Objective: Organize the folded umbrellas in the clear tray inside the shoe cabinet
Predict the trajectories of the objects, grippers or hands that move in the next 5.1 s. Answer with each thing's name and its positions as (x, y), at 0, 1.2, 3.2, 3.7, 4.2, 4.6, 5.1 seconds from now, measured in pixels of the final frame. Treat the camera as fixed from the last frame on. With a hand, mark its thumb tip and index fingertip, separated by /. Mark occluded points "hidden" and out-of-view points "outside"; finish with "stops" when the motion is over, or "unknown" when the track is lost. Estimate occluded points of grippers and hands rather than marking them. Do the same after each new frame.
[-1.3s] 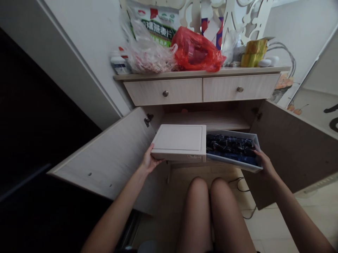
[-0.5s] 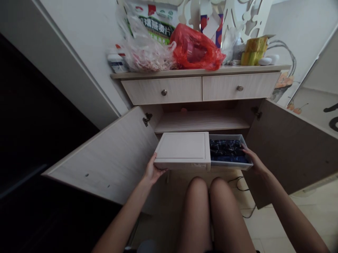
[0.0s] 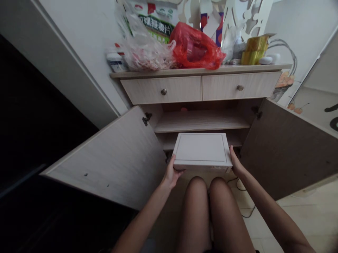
white plastic drawer housing: (202, 151) (201, 122) (200, 113) stops
clear plastic tray: (229, 155) (222, 125) hidden hidden hidden hidden hidden
light wood cabinet door: (112, 160) (112, 160) (112, 160) (114, 161) (160, 153) (174, 138) (172, 134)
light wood cabinet door: (289, 149) (289, 149) (289, 149) (273, 146) (250, 143) (232, 134) (232, 130)
left hand: (175, 156)/(179, 154) (184, 127)/(180, 126) (163, 162)/(164, 163) (86, 185)/(96, 178) (158, 168)/(156, 166) (196, 136)/(195, 136) (198, 127)/(198, 127)
right hand: (230, 145)/(218, 147) (225, 121)/(222, 120) unknown

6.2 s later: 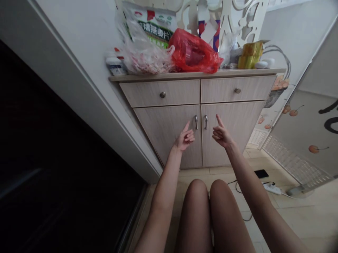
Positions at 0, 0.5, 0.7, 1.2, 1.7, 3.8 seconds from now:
white plastic drawer housing: (199, 116) (199, 116) (199, 116) (199, 116) (199, 116) (191, 118)
light wood cabinet door: (171, 136) (171, 136) (171, 136) (172, 136) (166, 147) (111, 160)
light wood cabinet door: (230, 133) (230, 133) (230, 133) (230, 132) (244, 140) (255, 137)
left hand: (193, 130)/(190, 122) (190, 135)/(191, 126) (194, 128)/(193, 125) (197, 127)/(198, 127) (176, 155)/(177, 153) (184, 123)/(181, 117)
right hand: (213, 128)/(215, 116) (216, 130)/(213, 121) (206, 130)/(209, 123) (206, 125)/(207, 125) (239, 152)/(238, 149) unknown

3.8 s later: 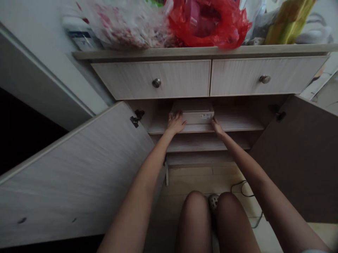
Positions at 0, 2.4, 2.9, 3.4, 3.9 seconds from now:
white plastic drawer housing: (194, 114) (167, 118) (166, 118) stops
left hand: (186, 121)/(182, 112) (170, 124)/(167, 118) stops

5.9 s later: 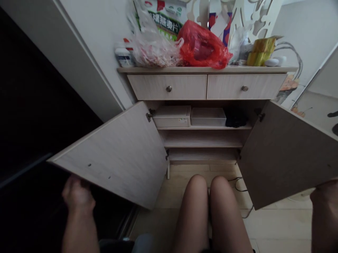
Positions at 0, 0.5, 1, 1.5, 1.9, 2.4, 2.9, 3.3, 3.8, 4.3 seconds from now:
light wood cabinet door: (119, 155) (137, 153) (173, 138) (176, 133) stops
light wood cabinet door: (280, 151) (280, 154) (246, 138) (235, 133) (235, 131) stops
left hand: (91, 172)/(90, 153) (115, 174)/(117, 170) (185, 145)/(185, 144) (199, 129)/(199, 129) (201, 124)/(200, 125) (201, 121)/(201, 123) (201, 120)/(201, 122) (201, 126)/(201, 127) (188, 115)/(195, 129) (197, 116)/(198, 126)

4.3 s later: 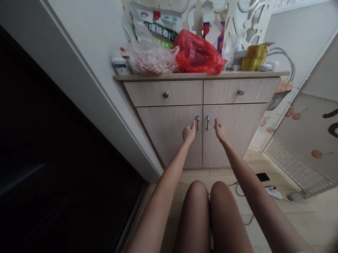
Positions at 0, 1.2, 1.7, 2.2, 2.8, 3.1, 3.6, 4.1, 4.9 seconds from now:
clear plastic tray: (206, 122) (206, 122) (206, 122) (206, 122) (206, 122) (209, 132) (209, 181) stops
blue folded umbrella: (230, 125) (230, 125) (230, 125) (230, 125) (230, 125) (230, 125) (230, 125) (230, 125) (224, 121)
light wood cabinet door: (173, 136) (158, 157) (137, 159) (113, 161) stops
light wood cabinet door: (232, 134) (254, 148) (283, 157) (288, 155) stops
left hand: (195, 121)/(196, 130) (153, 171)/(153, 169) unknown
right hand: (216, 119)/(212, 128) (258, 163)/(257, 161) (320, 179)/(322, 185) (279, 158)/(279, 152) (220, 122)/(221, 125) (229, 139)/(229, 140) (238, 192)/(235, 193) (229, 136)/(230, 133) (230, 125)/(232, 125)

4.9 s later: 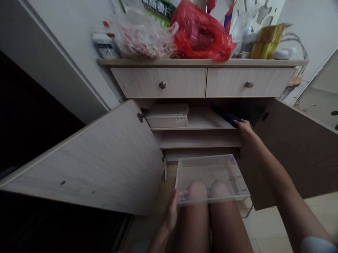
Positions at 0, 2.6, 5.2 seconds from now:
blue folded umbrella: (228, 117) (211, 171) (210, 169)
dark plaid folded umbrella: (238, 112) (216, 181) (212, 180)
dark plaid folded umbrella: (245, 112) (245, 112) (214, 196)
left hand: (175, 188)/(186, 191) (180, 185)/(184, 179) unknown
right hand: (234, 121)/(235, 121) (239, 182)/(231, 173) (238, 166)/(230, 162)

